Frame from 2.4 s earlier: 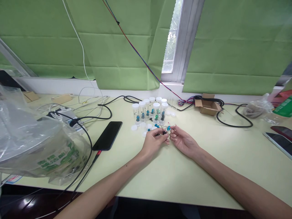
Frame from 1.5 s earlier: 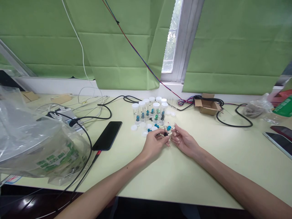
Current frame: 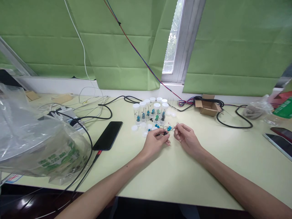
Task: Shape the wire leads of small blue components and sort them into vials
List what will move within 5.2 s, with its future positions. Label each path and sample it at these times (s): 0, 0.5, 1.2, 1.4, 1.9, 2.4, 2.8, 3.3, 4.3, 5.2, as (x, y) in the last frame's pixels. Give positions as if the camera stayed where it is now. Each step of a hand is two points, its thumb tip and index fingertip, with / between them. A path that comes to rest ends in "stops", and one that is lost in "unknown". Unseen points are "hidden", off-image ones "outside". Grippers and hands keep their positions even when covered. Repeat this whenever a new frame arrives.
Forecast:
right hand: (178, 124)/(176, 129) (172, 130)/(172, 132) (173, 135)/(170, 136) (173, 134)/(172, 135) (171, 142)/(174, 148) (171, 143)/(173, 149) (171, 142)/(175, 149) (171, 139)/(175, 147) (175, 129)/(175, 136) (174, 128)/(174, 131)

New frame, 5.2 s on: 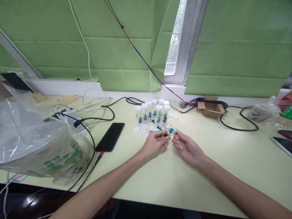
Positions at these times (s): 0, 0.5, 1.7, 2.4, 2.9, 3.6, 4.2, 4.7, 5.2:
right hand: (176, 130)/(176, 133) (175, 134)/(176, 130) (174, 134)/(178, 142) (176, 130)/(178, 140) (179, 135)/(175, 135) (179, 136)/(174, 137) (178, 135)/(176, 138) (177, 135)/(178, 140) (174, 134)/(179, 142)

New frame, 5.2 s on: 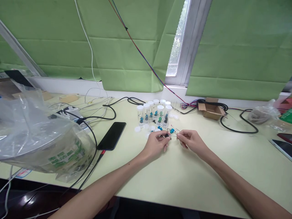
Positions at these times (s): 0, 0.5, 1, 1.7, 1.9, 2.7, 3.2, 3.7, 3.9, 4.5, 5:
right hand: (176, 134)/(180, 142) (176, 135)/(183, 142) (176, 133)/(180, 141) (178, 135)/(175, 137) (179, 136)/(175, 138) (179, 136)/(177, 139) (179, 136)/(178, 139) (177, 136)/(179, 142) (175, 136)/(179, 143) (176, 138)/(184, 142) (177, 138)/(185, 141)

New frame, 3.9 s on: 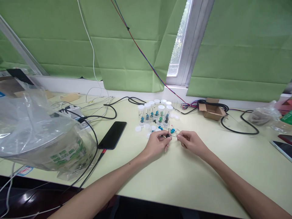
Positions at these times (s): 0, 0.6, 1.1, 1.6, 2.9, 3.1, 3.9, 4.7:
right hand: (176, 136)/(179, 142) (177, 138)/(185, 142) (178, 138)/(186, 141) (176, 134)/(178, 139) (177, 135)/(181, 143) stops

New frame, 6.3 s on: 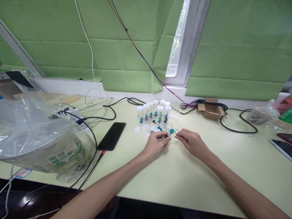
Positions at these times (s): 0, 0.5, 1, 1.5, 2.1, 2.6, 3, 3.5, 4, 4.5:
right hand: (177, 136)/(176, 140) (177, 136)/(177, 141) (176, 138)/(180, 145) (175, 138)/(180, 145) (176, 132)/(176, 138) (176, 135)/(173, 134) (176, 136)/(174, 136) (176, 136)/(174, 138) (175, 135)/(176, 139) (175, 134)/(177, 140)

